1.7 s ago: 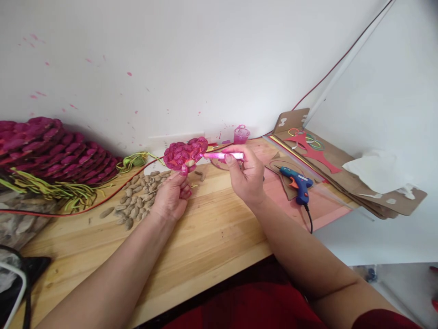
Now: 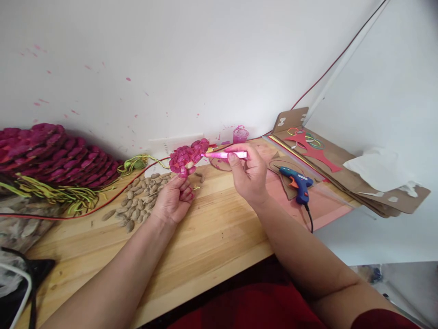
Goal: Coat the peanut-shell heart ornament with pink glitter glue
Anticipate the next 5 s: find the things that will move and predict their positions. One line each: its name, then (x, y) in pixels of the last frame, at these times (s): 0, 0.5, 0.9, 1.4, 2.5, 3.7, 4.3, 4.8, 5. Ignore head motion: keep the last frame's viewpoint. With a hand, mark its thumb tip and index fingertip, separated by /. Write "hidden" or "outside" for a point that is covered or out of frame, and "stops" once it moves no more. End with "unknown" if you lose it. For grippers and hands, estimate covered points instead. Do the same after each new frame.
pink peanut-shell heart ornament: (188, 156) (188, 156) (182, 155) (188, 157) (194, 154) (199, 156) stops
pink and white glitter glue pen: (226, 154) (227, 153) (229, 153) (257, 113) (248, 122) (212, 159) (215, 159) stops
left hand: (188, 169)/(190, 172) (190, 168)/(192, 171) (194, 169)/(191, 180) (194, 171)/(191, 186) (196, 172)/(200, 183) (196, 174)/(200, 185) stops
right hand: (231, 152)/(228, 152) (233, 151)/(230, 152) (235, 149)/(233, 149) (262, 108)/(258, 110) (245, 122)/(246, 126) (211, 154)/(213, 156) (214, 154)/(216, 157) stops

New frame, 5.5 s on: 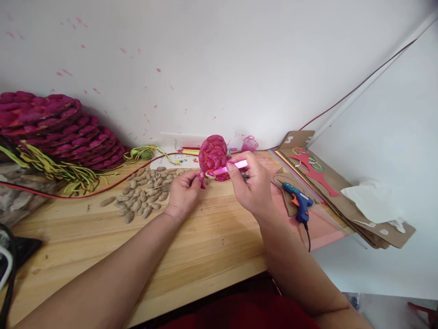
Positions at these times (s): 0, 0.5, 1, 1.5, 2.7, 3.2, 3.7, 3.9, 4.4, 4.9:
pink peanut-shell heart ornament: (214, 157) (211, 156) (208, 157) (206, 159) (202, 160) (199, 158) (198, 156) stops
pink and white glitter glue pen: (229, 167) (225, 170) (221, 172) (220, 173) (219, 171) (223, 167) (226, 165) (225, 167) (230, 163) (223, 167)
left hand: (204, 176)/(205, 186) (202, 175)/(203, 184) (202, 175)/(203, 185) (201, 174)/(202, 185) (199, 170)/(199, 182) stops
right hand: (229, 164)/(228, 166) (225, 167)/(225, 169) (222, 171)/(221, 173) (220, 171)/(218, 174) (221, 171)/(218, 172) (225, 168)/(223, 167) (228, 165)/(226, 165) (226, 166)/(225, 165) (230, 164)/(229, 163) (225, 168)/(223, 167)

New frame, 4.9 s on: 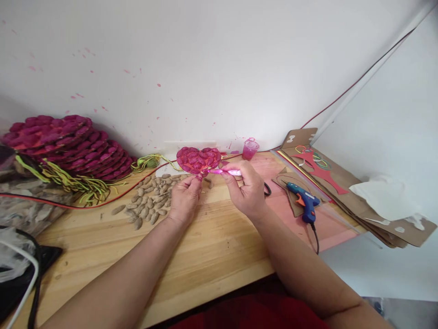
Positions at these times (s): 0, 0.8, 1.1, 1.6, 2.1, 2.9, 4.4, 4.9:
pink and white glitter glue pen: (224, 172) (232, 167) (231, 168) (231, 168) (229, 170) (229, 169) stops
left hand: (204, 176)/(199, 188) (207, 174)/(198, 186) (207, 174)/(204, 181) (205, 173)/(203, 179) (205, 173)/(202, 181) (207, 176)/(197, 189) stops
right hand: (226, 172)/(224, 172) (232, 166)/(231, 165) (231, 168)/(230, 169) (231, 168)/(231, 166) (228, 170)/(227, 170) (230, 167)/(229, 167) (234, 165)/(235, 165) (233, 166)/(233, 166)

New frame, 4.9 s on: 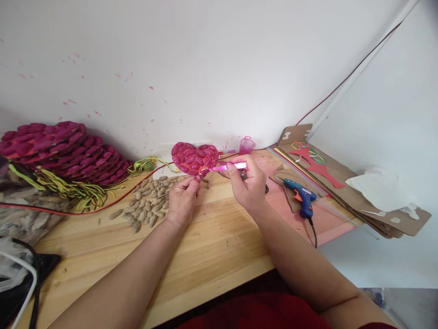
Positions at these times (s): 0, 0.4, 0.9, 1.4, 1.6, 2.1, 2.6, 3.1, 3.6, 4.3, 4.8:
pink peanut-shell heart ornament: (194, 159) (196, 158) (196, 157) (196, 157) (196, 158) (197, 157) (200, 156) (200, 156) (206, 156) stops

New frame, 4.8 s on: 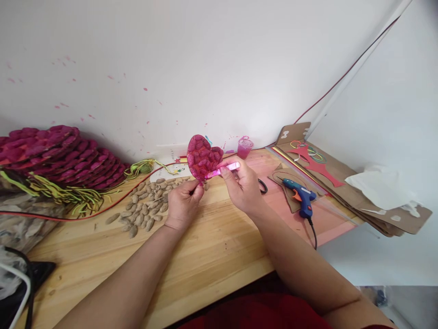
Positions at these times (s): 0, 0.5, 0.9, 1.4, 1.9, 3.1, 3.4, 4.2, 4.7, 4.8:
pink peanut-shell heart ornament: (204, 158) (204, 158) (204, 158) (204, 157) (198, 157) (197, 156) (194, 157) (193, 157) (192, 161) (193, 162)
pink and white glitter glue pen: (223, 170) (223, 171) (223, 171) (225, 169) (229, 166) (229, 166) (227, 166) (225, 168) (257, 143) (263, 138)
right hand: (221, 167)/(219, 168) (223, 167)/(221, 169) (223, 168)/(220, 169) (225, 167)/(223, 168) (229, 162)/(228, 165) (229, 163)/(227, 163) stops

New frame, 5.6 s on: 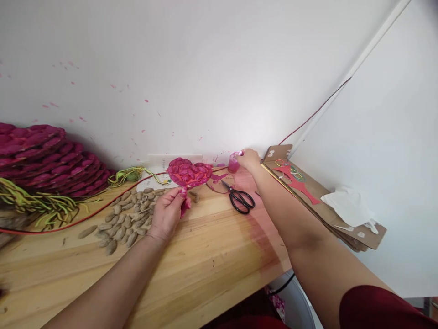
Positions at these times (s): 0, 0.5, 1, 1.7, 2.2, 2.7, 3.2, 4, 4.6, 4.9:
pink and white glitter glue pen: (239, 154) (238, 152) (244, 149) (207, 180) (204, 182) (204, 183) stops
right hand: (236, 155)/(237, 157) (235, 152)/(235, 154) (241, 146)/(240, 149) (207, 177)/(206, 176) (206, 180)/(204, 180) (206, 182)/(204, 181) stops

